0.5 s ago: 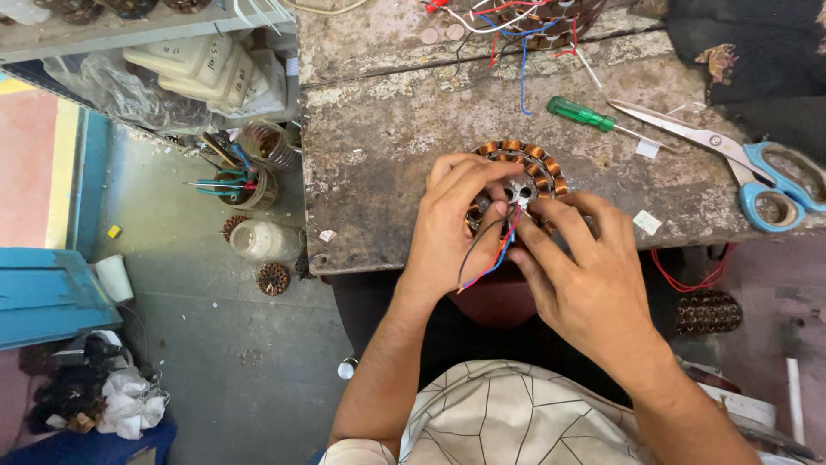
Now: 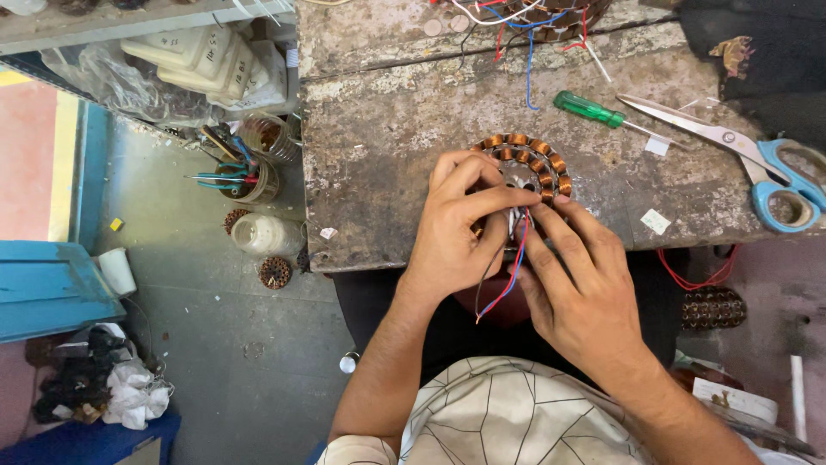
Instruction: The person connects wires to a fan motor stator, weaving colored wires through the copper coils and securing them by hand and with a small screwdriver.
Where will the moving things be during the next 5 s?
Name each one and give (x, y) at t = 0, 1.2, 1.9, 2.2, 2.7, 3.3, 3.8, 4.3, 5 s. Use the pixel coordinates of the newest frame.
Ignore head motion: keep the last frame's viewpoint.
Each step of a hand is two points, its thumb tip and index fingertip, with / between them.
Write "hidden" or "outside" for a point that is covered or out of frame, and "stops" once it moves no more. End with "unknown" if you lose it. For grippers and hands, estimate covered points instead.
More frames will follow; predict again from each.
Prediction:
left hand: (498, 213)/(531, 195) (502, 150)/(502, 142) (614, 285)/(616, 273) (606, 282)/(607, 274) (576, 253)/(578, 247) (579, 267)/(575, 256) (452, 211)/(455, 201) (462, 339)/(444, 307) (474, 232)/(426, 220)
right hand: (522, 270)/(525, 228) (517, 267)/(521, 210) (622, 276)/(646, 274) (639, 282)/(658, 263) (594, 262)/(616, 254) (576, 264)/(595, 256) (619, 262)/(625, 264) (607, 308)/(602, 326) (623, 366)/(654, 326)

